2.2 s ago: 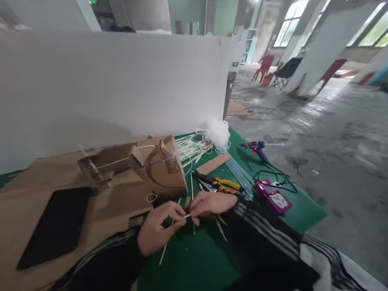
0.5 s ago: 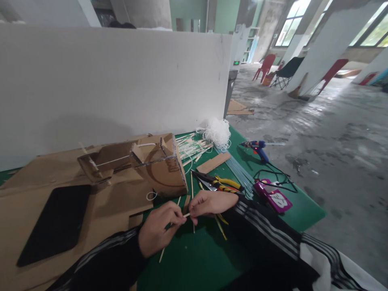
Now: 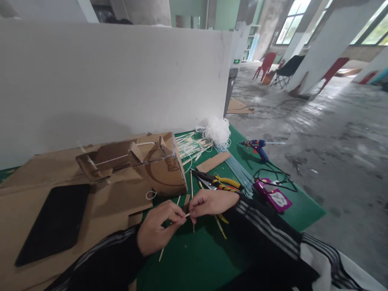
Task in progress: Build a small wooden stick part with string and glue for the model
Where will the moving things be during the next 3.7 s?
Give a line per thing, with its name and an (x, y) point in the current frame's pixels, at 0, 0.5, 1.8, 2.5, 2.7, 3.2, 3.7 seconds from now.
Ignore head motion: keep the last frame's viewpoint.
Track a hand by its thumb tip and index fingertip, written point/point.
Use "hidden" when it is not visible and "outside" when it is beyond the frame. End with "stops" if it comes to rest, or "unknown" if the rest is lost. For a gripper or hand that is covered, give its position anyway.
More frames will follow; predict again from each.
short wooden stick: (187, 214) (185, 211) (189, 196) (191, 193) (192, 199) (189, 204) (190, 195)
left hand: (183, 219)/(178, 227) (181, 211)/(172, 217) (180, 209)/(179, 209) (179, 208)/(179, 207) (185, 219)/(181, 218) (185, 220)/(178, 223) (180, 210)/(177, 207)
right hand: (191, 217)/(194, 226) (189, 214)/(190, 223) (180, 200)/(188, 206) (179, 206)/(183, 206) (182, 216)/(185, 216) (185, 218)/(188, 219) (182, 205)/(186, 206)

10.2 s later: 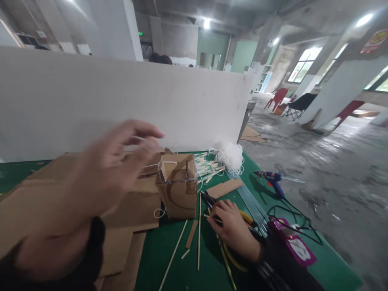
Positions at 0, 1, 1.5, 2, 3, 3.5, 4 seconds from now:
cardboard model with sticks and string: (173, 183) (182, 177) (189, 180) (189, 181) hidden hidden (123, 189)
short wooden stick: (208, 217) (197, 239) (198, 242) (198, 244) (201, 252) (204, 247) (204, 247)
left hand: (159, 143)/(159, 135) (168, 186)/(179, 171) (195, 172)/(199, 168) (191, 164)/(194, 155) unknown
right hand: (211, 218)/(212, 221) (202, 239)/(205, 240) (205, 237)/(204, 243) (206, 240)/(204, 244) (208, 243)/(208, 241) unknown

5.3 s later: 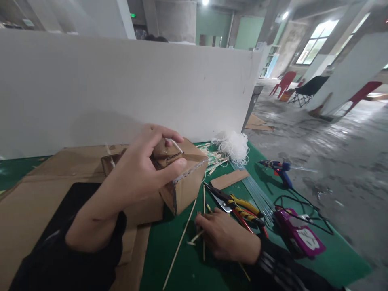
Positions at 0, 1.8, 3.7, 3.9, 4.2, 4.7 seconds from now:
short wooden stick: (198, 236) (199, 241) (224, 207) (225, 206) (234, 210) (221, 236)
right hand: (207, 238)/(201, 233) (200, 228)/(197, 229) (230, 194)/(226, 202) (230, 191)/(226, 203) (223, 196)/(218, 194) (217, 226)/(205, 198)

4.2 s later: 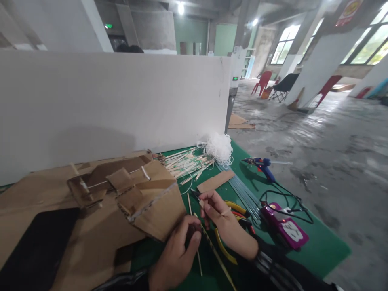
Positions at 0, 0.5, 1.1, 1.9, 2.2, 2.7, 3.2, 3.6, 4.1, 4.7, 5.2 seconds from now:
short wooden stick: (222, 214) (209, 245) (204, 237) (203, 236) (198, 228) (193, 228) (197, 225) (197, 229) stops
left hand: (198, 235)/(201, 228) (195, 228)/(197, 229) (202, 233)/(202, 232) (208, 238)/(209, 233) (204, 233)/(207, 232) (201, 228)/(203, 229) (204, 233)/(204, 219) (203, 229)/(200, 224) (204, 230)/(202, 227) (204, 231)/(202, 227) (204, 233)/(203, 231)
right hand: (205, 203)/(201, 201) (203, 236)/(188, 208) (210, 230)/(203, 223) (217, 237)/(205, 224) (213, 235)/(202, 223) (210, 230)/(204, 230) (209, 227)/(206, 229) (211, 227)/(201, 226) (211, 230)/(207, 231) (210, 231)/(207, 233) (209, 233)/(204, 230)

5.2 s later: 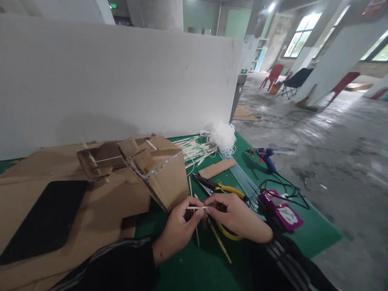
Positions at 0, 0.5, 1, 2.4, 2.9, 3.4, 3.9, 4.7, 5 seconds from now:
left hand: (203, 209)/(202, 209) (201, 205)/(202, 206) (203, 208)/(202, 209) (201, 207)/(201, 209) (201, 208)/(200, 209) (198, 204)/(199, 207) (199, 208)/(199, 200) (201, 206)/(198, 195) (201, 207)/(200, 202)

